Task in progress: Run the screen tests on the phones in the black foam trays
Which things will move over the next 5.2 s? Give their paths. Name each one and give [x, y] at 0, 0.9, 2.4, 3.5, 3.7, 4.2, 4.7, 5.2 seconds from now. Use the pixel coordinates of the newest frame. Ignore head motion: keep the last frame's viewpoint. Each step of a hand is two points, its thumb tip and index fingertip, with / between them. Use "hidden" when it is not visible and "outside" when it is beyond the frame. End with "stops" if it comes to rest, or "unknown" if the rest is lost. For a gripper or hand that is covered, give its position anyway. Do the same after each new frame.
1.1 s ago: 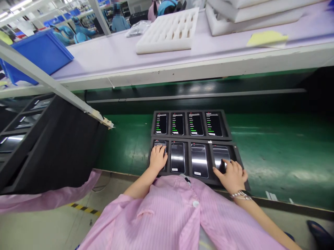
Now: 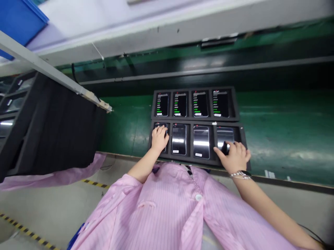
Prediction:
left hand: [165, 134]/[167, 130] [188, 144]/[189, 137] [183, 148]/[183, 140] [173, 168]/[176, 172] [167, 166]/[171, 167] [180, 155]/[177, 142] [172, 150]/[168, 139] [174, 148]/[172, 137]
right hand: [216, 147]/[225, 142] [200, 152]/[203, 141] [203, 153]/[205, 145] [205, 166]/[206, 151] [203, 165]/[205, 151] [203, 155]/[204, 147] [205, 155]/[210, 145] [203, 151]/[207, 142]

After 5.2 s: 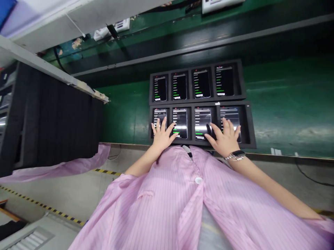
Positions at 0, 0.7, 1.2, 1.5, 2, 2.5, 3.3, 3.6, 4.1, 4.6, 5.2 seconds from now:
left hand: [176, 133]/[173, 123] [175, 149]/[173, 139] [178, 134]/[175, 124] [177, 134]/[175, 123] [177, 140]/[172, 130] [180, 141]/[176, 130] [184, 144]/[184, 135] stops
right hand: [206, 134]/[210, 124] [215, 146]/[215, 140] [204, 134]/[207, 126] [204, 134]/[207, 124] [200, 145]/[201, 131] [199, 145]/[202, 132] [203, 144]/[199, 136] stops

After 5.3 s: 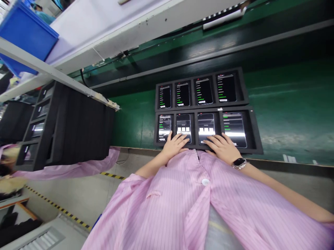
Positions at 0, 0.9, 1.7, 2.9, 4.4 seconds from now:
left hand: [187, 149]/[188, 139] [173, 138]/[167, 129] [164, 139]/[159, 132] [172, 147]/[169, 137] [171, 147]/[168, 137]
right hand: [207, 148]/[202, 141] [220, 143]/[229, 128] [230, 148]/[239, 135] [224, 150]/[225, 139] [224, 150]/[225, 139]

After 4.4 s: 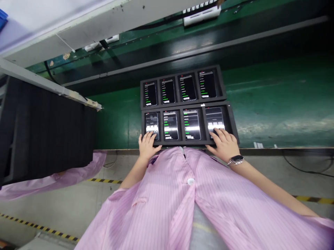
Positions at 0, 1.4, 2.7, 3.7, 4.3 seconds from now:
left hand: [160, 144]/[156, 135] [159, 137]/[152, 127] [157, 138]/[151, 130] [166, 139]/[161, 128] [157, 134]/[148, 125]
right hand: [208, 143]/[209, 132] [212, 136]/[223, 124] [215, 138]/[224, 128] [211, 135]/[219, 124] [189, 139]/[190, 127]

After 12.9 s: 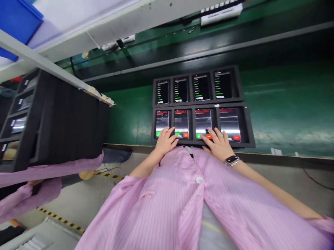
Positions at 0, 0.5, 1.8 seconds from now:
left hand: [176, 139]/[176, 135] [162, 142]/[157, 133] [168, 136]/[163, 126]
right hand: [204, 145]/[201, 135] [222, 148]/[230, 135] [212, 145]/[216, 131]

